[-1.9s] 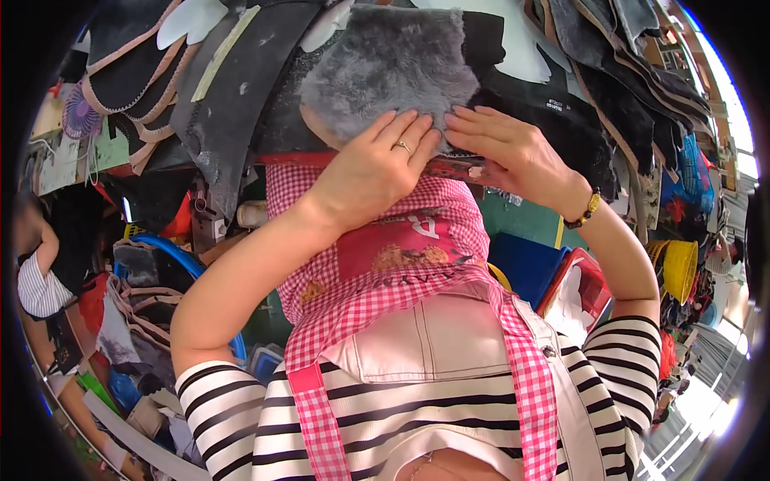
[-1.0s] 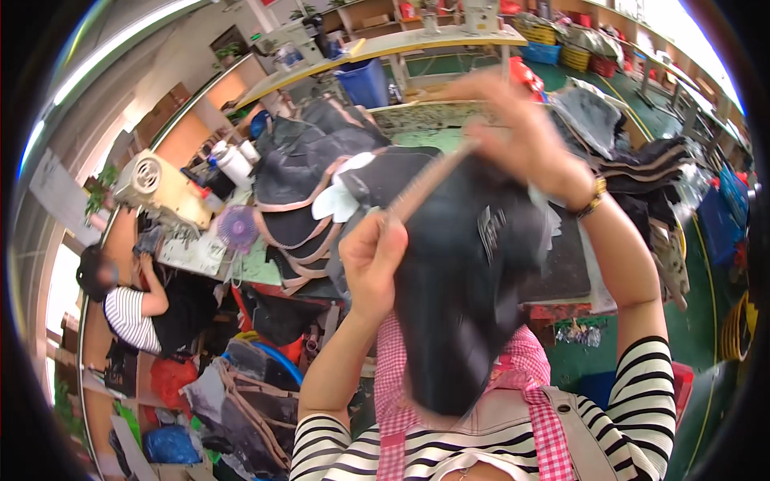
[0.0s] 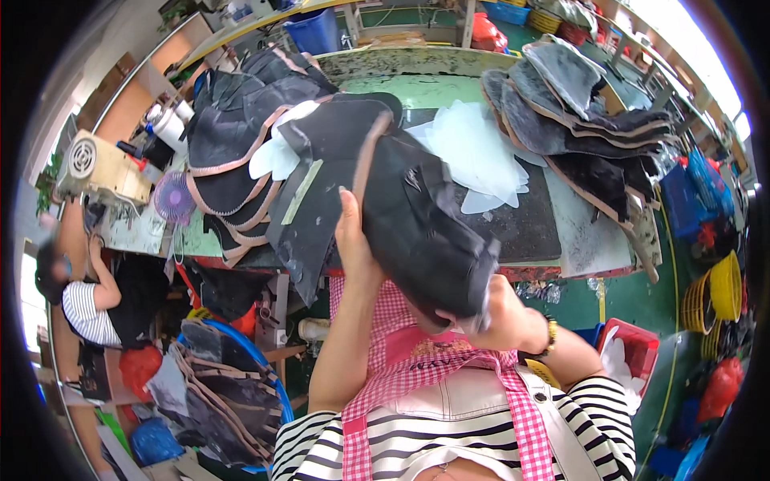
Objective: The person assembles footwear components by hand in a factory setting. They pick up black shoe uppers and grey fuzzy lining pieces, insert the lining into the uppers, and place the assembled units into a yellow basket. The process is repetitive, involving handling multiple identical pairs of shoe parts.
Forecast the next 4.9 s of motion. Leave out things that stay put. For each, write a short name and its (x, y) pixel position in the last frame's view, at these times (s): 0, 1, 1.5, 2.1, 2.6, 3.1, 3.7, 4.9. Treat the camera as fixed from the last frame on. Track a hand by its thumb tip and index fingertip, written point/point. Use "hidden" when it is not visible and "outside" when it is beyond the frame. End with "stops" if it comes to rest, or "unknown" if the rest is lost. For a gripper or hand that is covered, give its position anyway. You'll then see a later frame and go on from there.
black boot upper with grey fur lining: (421, 228) (581, 237) (622, 264) (520, 226) (527, 131) (617, 170) (624, 360) (398, 198)
left hand: (343, 193)/(361, 188) (505, 117)/(488, 173) (537, 124)/(512, 176) (413, 192)/(453, 193) (419, 208)/(421, 172) (454, 261)/(454, 186) (468, 315)/(484, 269) (435, 250)/(435, 234)
right hand: (457, 320)/(451, 306) (565, 228)/(555, 217) (525, 230)/(556, 221) (599, 329)/(554, 271) (500, 194)/(477, 155) (504, 216)/(522, 202) (512, 256)/(582, 231) (487, 259)/(499, 252)

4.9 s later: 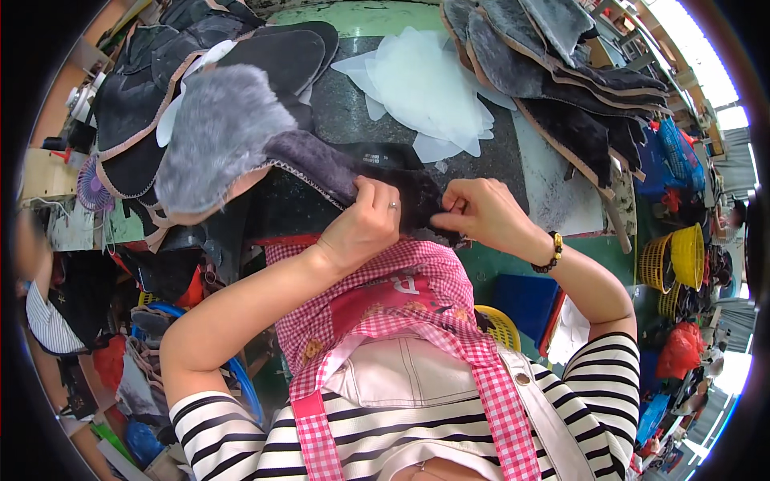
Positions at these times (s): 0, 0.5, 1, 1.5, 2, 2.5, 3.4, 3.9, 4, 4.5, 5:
black boot upper with grey fur lining: (313, 162) (302, 184) (323, 190) (330, 201) (323, 204) (435, 202) (592, 63) (595, 44) stops
black-backed fur lining with pale tape strip: (277, 60) (277, 60) (277, 60) (277, 60) (277, 60) (277, 60) (277, 60) (231, 116) (234, 116) (249, 51) (268, 72)
black-backed grey fur lining: hidden hidden hidden hidden hidden hidden hidden hidden (303, 31) (315, 16) (327, 0)
left hand: (375, 208)/(374, 189) (354, 226)/(366, 201) (357, 230)/(379, 201) (356, 229)/(371, 199) (316, 204)/(332, 168) (358, 234)/(371, 194) (364, 157)/(378, 108) (280, 139)/(249, 114) (266, 135)/(252, 115) (251, 99)/(254, 74) (220, 84)/(223, 65)
right hand: (439, 218)/(454, 209) (424, 199)/(429, 190) (444, 222)/(414, 185) (459, 199)/(443, 152) (399, 248)/(380, 181) (410, 252)/(396, 228) (619, 98)/(613, 100) (455, 121)/(446, 89) (433, 121)/(425, 90) (281, 57)/(282, 55) (302, 69)/(302, 54)

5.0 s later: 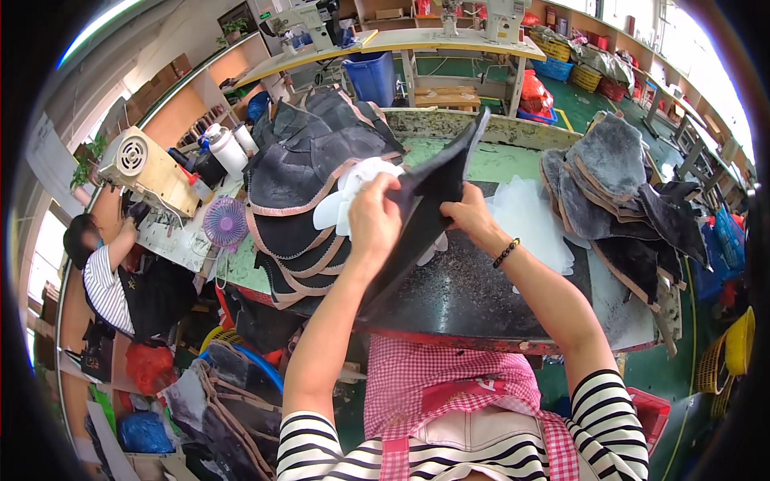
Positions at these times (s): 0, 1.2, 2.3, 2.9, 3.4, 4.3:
black boot upper with tan trim: hidden (343, 125) (343, 125) (328, 129) (439, 263) (436, 265)
black-backed fur lining with pale tape strip: (423, 204) (300, 162) (495, 157) (497, 192) stops
black-backed grey fur lining: (463, 150) (457, 187) hidden (498, 158) stops
pale half-moon toe stiffener: hidden hidden hidden hidden (534, 279) (545, 267)
left hand: (382, 200)/(387, 186) (335, 175)/(337, 176) (438, 176)/(452, 153) (298, 120)/(299, 112) (425, 294)/(432, 265) (545, 294)/(546, 288)
right hand: (441, 205)/(440, 190) (503, 181)/(483, 168) (426, 250)/(421, 241) (448, 251)/(444, 231) (556, 281)/(559, 256) (574, 276)/(569, 250)

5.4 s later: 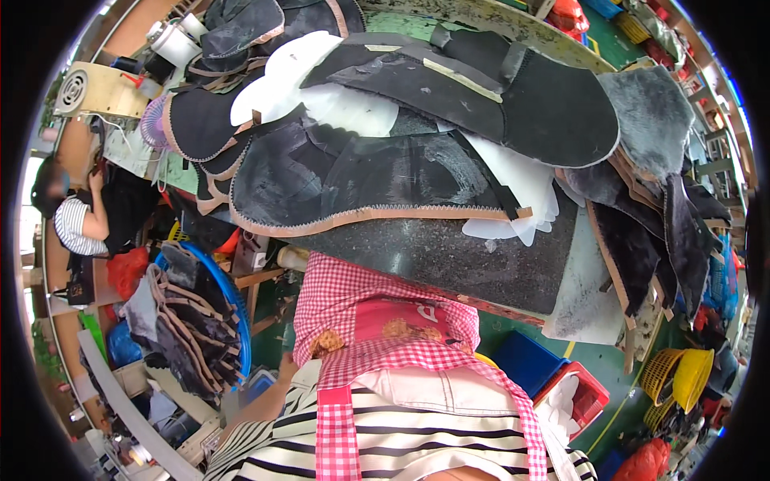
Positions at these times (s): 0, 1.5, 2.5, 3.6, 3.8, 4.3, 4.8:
black boot upper with tan trim: (361, 180) (361, 180) (382, 174) (374, 172) (378, 173) (389, 193) (385, 190)
pale half-moon toe stiffener: (505, 216) (505, 216) (527, 196) (296, 208) (295, 214) (331, 261) (319, 260)
left hand: (307, 352)/(303, 346) (318, 271)/(322, 241) (523, 194)/(527, 194) (277, 171)/(267, 172) (283, 178)/(273, 165) (307, 206)/(295, 193) (294, 139)/(290, 124)
right hand: (463, 387)/(458, 386) (500, 349)/(494, 343) (545, 226)/(550, 202) (318, 222)/(338, 223) (320, 224)/(330, 211) (394, 220)/(388, 199) (381, 106)/(378, 86)

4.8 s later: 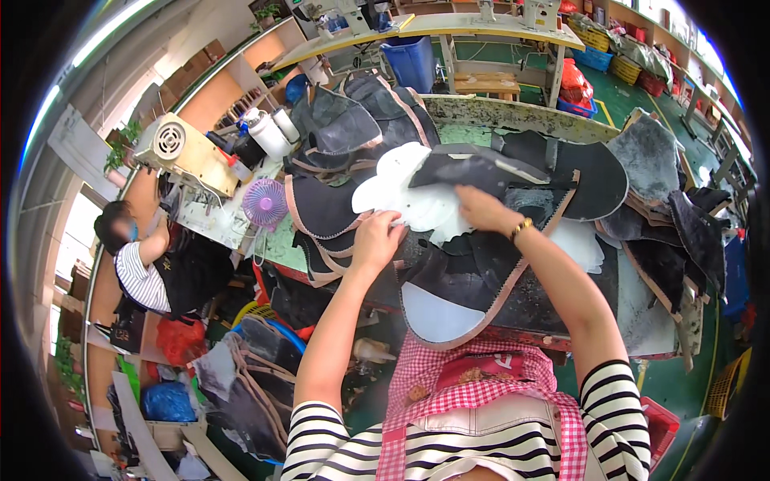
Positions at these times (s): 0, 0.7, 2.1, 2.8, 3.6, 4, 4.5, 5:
black boot upper with tan trim: (481, 265) (481, 265) (481, 265) (451, 252) (410, 250) (410, 250) (441, 246) (469, 261)
pale half-moon toe stiffener: (438, 315) (438, 315) (438, 315) (405, 294) (358, 265) (358, 265) (358, 265) (349, 253)
white notched heel stiffener: hidden hidden (358, 143) (567, 214) (478, 247) (488, 267) (481, 269) hidden
left hand: (406, 227)/(401, 215) (384, 258)/(376, 263) (352, 160)/(357, 162) (393, 252)/(386, 234) (451, 260)/(455, 264) (466, 280)/(463, 280) (450, 290)/(457, 279) (473, 278)/(470, 253)
right hand: (467, 202)/(461, 187) (438, 176)/(445, 166) (415, 199)/(421, 178) (591, 195)/(579, 189) (506, 271)/(505, 243) (506, 286)/(500, 267) (492, 288)/(490, 279) (490, 267)/(500, 262)

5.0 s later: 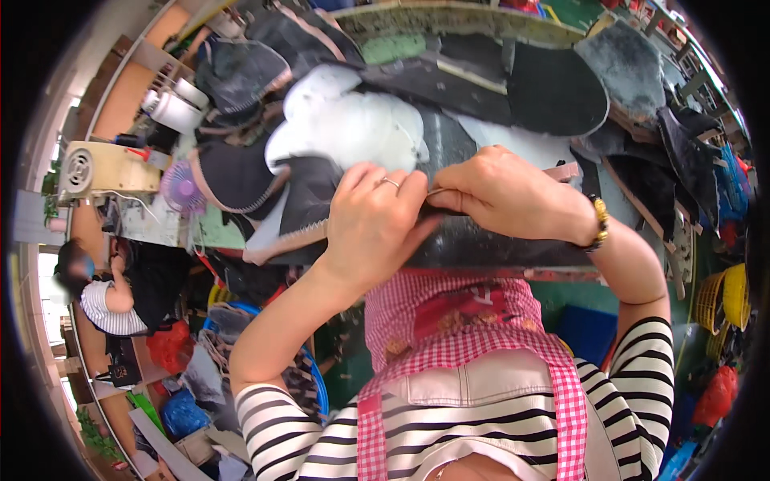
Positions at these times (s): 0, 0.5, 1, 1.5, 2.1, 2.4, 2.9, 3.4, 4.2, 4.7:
black boot upper with tan trim: (415, 210) (495, 108) (688, 121) (594, 242) (424, 213) (435, 211) (434, 206) (430, 205) (393, 314) (414, 307)
black-backed fur lining with pale tape strip: (487, 87) (488, 86) (489, 86) (458, 154) hidden hidden hidden hidden (425, 163) (437, 187)
left hand: (425, 225)/(415, 196) (445, 197)/(438, 149) (444, 103)/(437, 68) (392, 184)/(392, 169) (367, 232)/(375, 237) (372, 224)/(362, 243) (377, 218)/(358, 236) (384, 221)/(373, 201) (385, 350)/(391, 323) (380, 338)/(383, 308)
right hand: (445, 211)/(457, 201) (593, 33)/(544, 14) (689, 173)/(674, 128) (655, 242)/(622, 205) (423, 191)/(436, 185) (421, 197)/(443, 171) (421, 193)/(435, 173) (422, 195)/(424, 167) (467, 289)/(433, 242) (491, 278)/(478, 233)

